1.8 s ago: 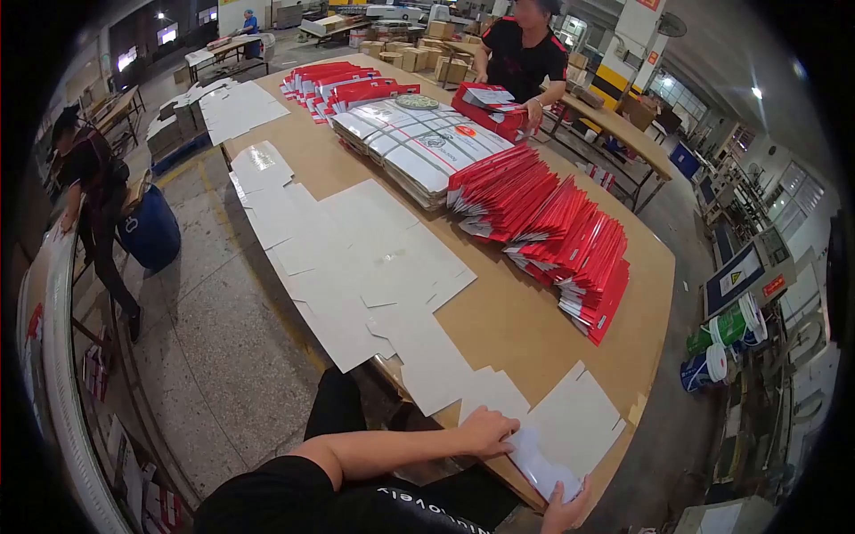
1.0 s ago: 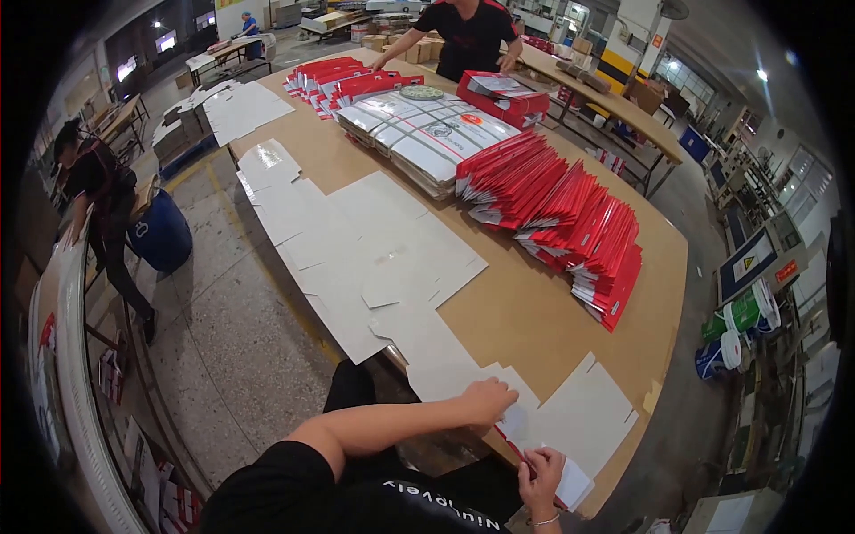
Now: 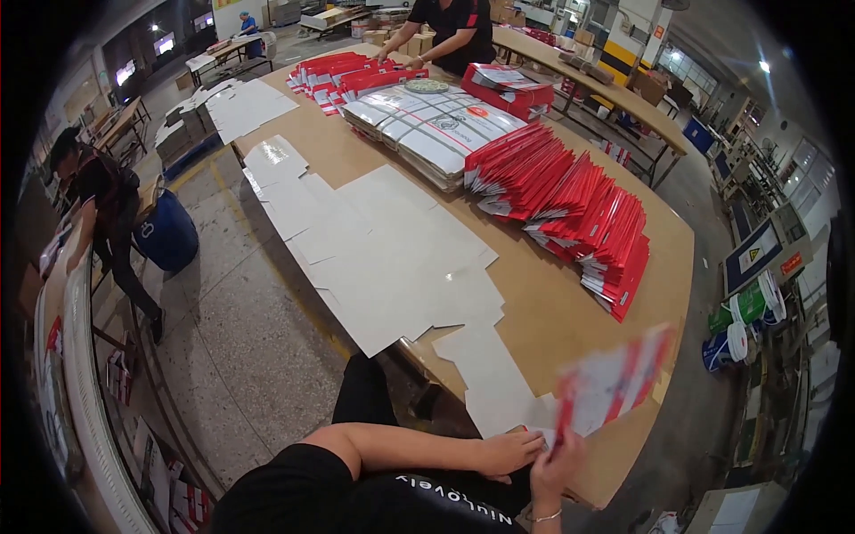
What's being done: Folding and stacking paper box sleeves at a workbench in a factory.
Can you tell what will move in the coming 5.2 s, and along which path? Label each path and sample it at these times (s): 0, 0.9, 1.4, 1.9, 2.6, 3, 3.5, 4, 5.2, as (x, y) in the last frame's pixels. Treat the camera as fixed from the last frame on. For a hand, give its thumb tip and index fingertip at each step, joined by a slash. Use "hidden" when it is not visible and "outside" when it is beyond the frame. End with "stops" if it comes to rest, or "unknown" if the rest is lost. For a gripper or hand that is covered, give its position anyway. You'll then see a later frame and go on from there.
red and white paper box sleeve: (581, 394) (563, 383) (555, 384) (568, 387) (560, 391) (564, 383) (599, 415) (626, 301) (634, 281)
left hand: (512, 480)/(538, 452) (487, 377)/(483, 365) (421, 354)/(448, 342) (486, 361)/(504, 334) (505, 385)/(517, 354) (530, 353)/(534, 323) (500, 358)/(515, 333) (494, 357)/(510, 335) (514, 351)/(522, 337)
right hand: (550, 448)/(564, 431) (523, 436)/(525, 414) (522, 433)/(539, 400) (528, 428)/(525, 404) (515, 423)/(527, 396) (512, 421)/(517, 394) (629, 465)/(646, 444) (627, 303)/(640, 298) outside

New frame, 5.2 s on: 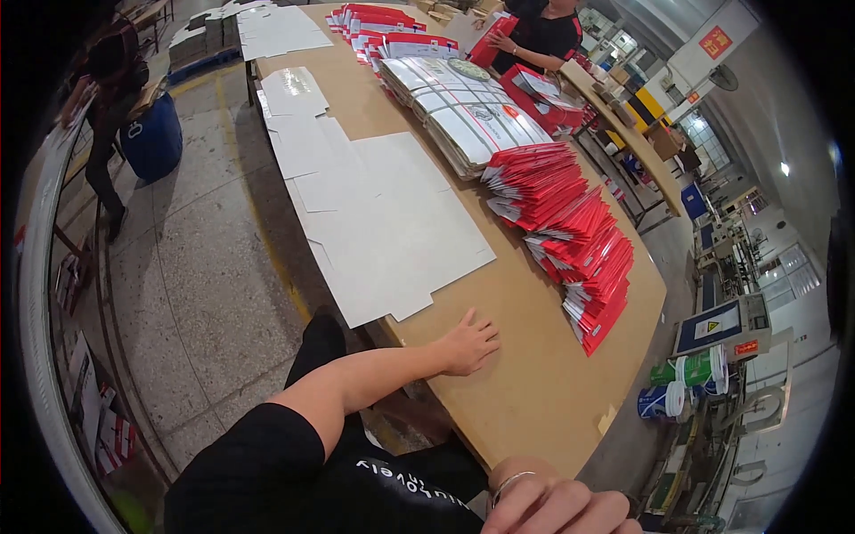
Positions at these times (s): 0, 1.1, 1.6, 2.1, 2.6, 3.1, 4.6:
red and white paper box sleeve: (367, 220) (424, 282) (491, 399) (488, 398) (493, 404) (494, 406) (519, 409)
left hand: (485, 359)/(495, 348) (474, 418)/(487, 408) (451, 444)/(476, 431) (475, 431)/(474, 418) (455, 439)/(476, 434) (462, 444)/(489, 437) (446, 395)/(455, 388)
right hand: outside (474, 436)/(512, 416) (504, 493)/(516, 481) (517, 474)/(544, 474) (481, 457)/(491, 444) (468, 471)/(478, 463) (490, 442)/(498, 421)

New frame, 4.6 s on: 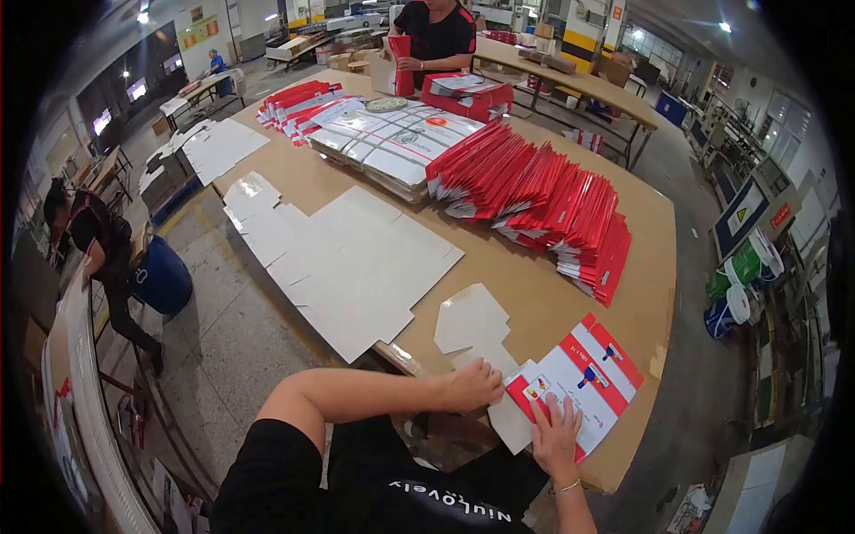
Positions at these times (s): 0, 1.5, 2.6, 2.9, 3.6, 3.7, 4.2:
red and white paper box sleeve: (558, 384) (544, 382) (555, 381) (557, 378) (559, 377) (560, 378) (598, 391)
left hand: (477, 396)/(485, 387) (452, 404)/(457, 395) (477, 396)/(500, 371) (486, 394)/(501, 362) (508, 375)/(507, 341) (511, 370)/(506, 336) (489, 364)/(499, 332)
right hand: (537, 428)/(537, 404) (519, 437)/(531, 411) (511, 430)/(499, 412) (509, 426)/(502, 406) (503, 422)/(508, 396) (502, 420)/(509, 394) (616, 458)/(639, 439)

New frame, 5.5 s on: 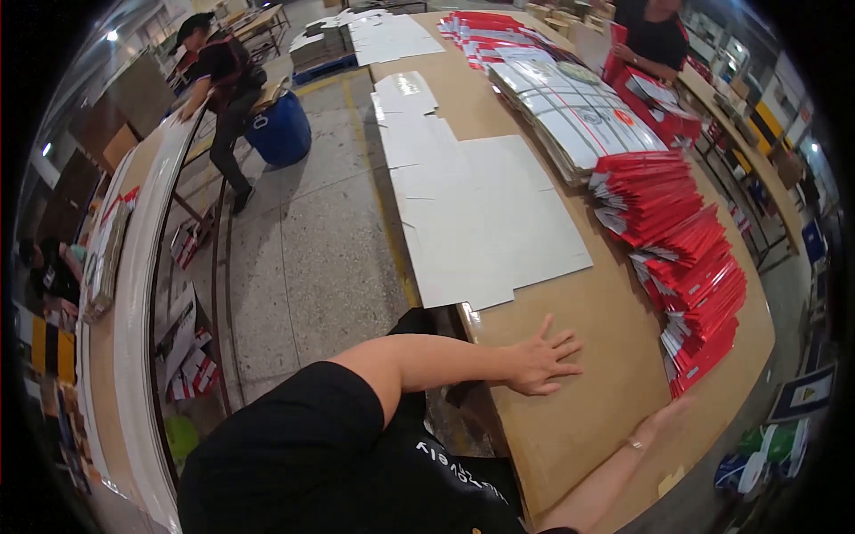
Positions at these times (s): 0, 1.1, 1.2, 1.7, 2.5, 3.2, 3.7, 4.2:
red and white paper box sleeve: (468, 214) (503, 279) (500, 303) (546, 406) (555, 425) (553, 446) (579, 412) (583, 418)
left hand: (556, 389)/(580, 369) (530, 416)/(531, 409) (524, 446)/(527, 441) (500, 447)/(535, 437) (506, 427)/(533, 430) (514, 485)/(539, 487) (476, 442)/(513, 419) (495, 379)/(512, 378)
right hand: (691, 394)/(694, 387) (527, 446)/(566, 432) (528, 450)/(558, 435) (541, 525)/(555, 517) (531, 475)/(538, 467) (524, 491)/(514, 486) (537, 465)/(553, 443) (532, 459)/(554, 441)

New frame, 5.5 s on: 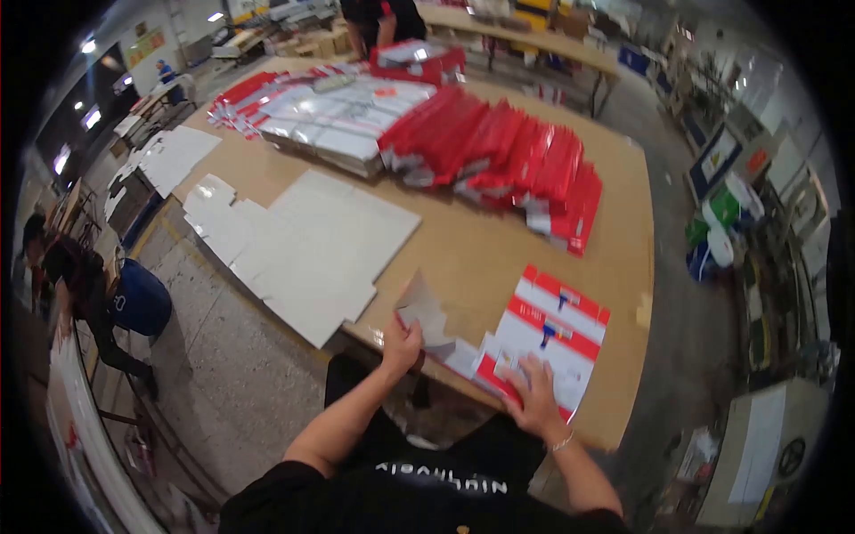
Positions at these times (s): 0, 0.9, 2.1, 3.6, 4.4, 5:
red and white paper box sleeve: (534, 344) (541, 336) (616, 251) (592, 216) stops
red and white paper box sleeve: (301, 247) (301, 247) (301, 247) (301, 245) (483, 346) (502, 358)
left hand: (422, 322)/(417, 295) (469, 358)/(486, 333) (449, 331)/(457, 304) (337, 340)/(331, 306) (472, 414)/(500, 380) (483, 396)/(504, 380)
right hand: (506, 399)/(505, 371) (496, 397)/(494, 368) (642, 283)/(652, 264) (588, 371)/(583, 366) (567, 434)/(568, 423) (521, 408)/(525, 395)

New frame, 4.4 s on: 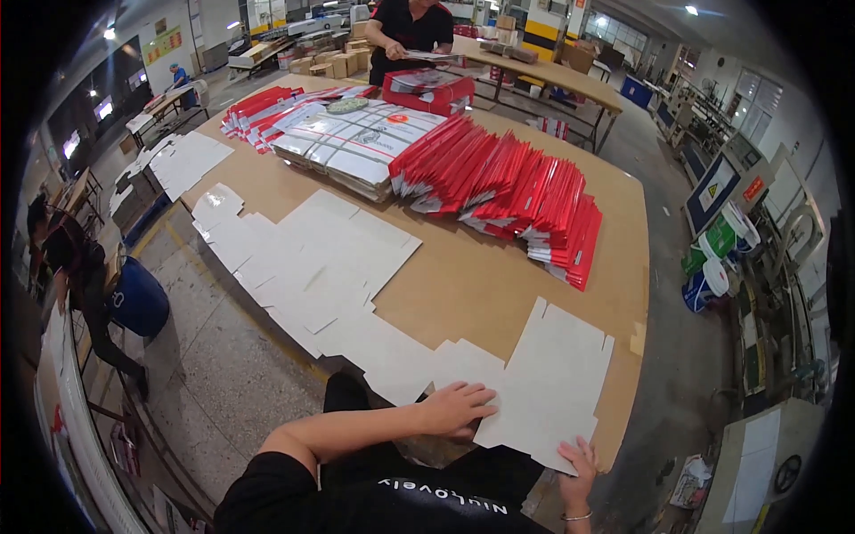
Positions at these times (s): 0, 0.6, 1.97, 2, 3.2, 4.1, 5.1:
red and white paper box sleeve: (481, 374) (499, 385) (513, 369) (516, 371) (533, 366) (537, 371) (527, 379)
left hand: (467, 439)/(495, 407) (478, 422)/(500, 408) (418, 405)/(435, 368) (417, 402)/(438, 371) (428, 346)/(412, 303) (463, 393)/(483, 367) (481, 338)/(475, 308)
right hand: (559, 461)/(561, 451) (515, 434)/(519, 422) (477, 418)/(477, 391) (478, 421)/(478, 394) (500, 422)/(505, 390) (494, 423)/(481, 404) (509, 431)/(505, 411)

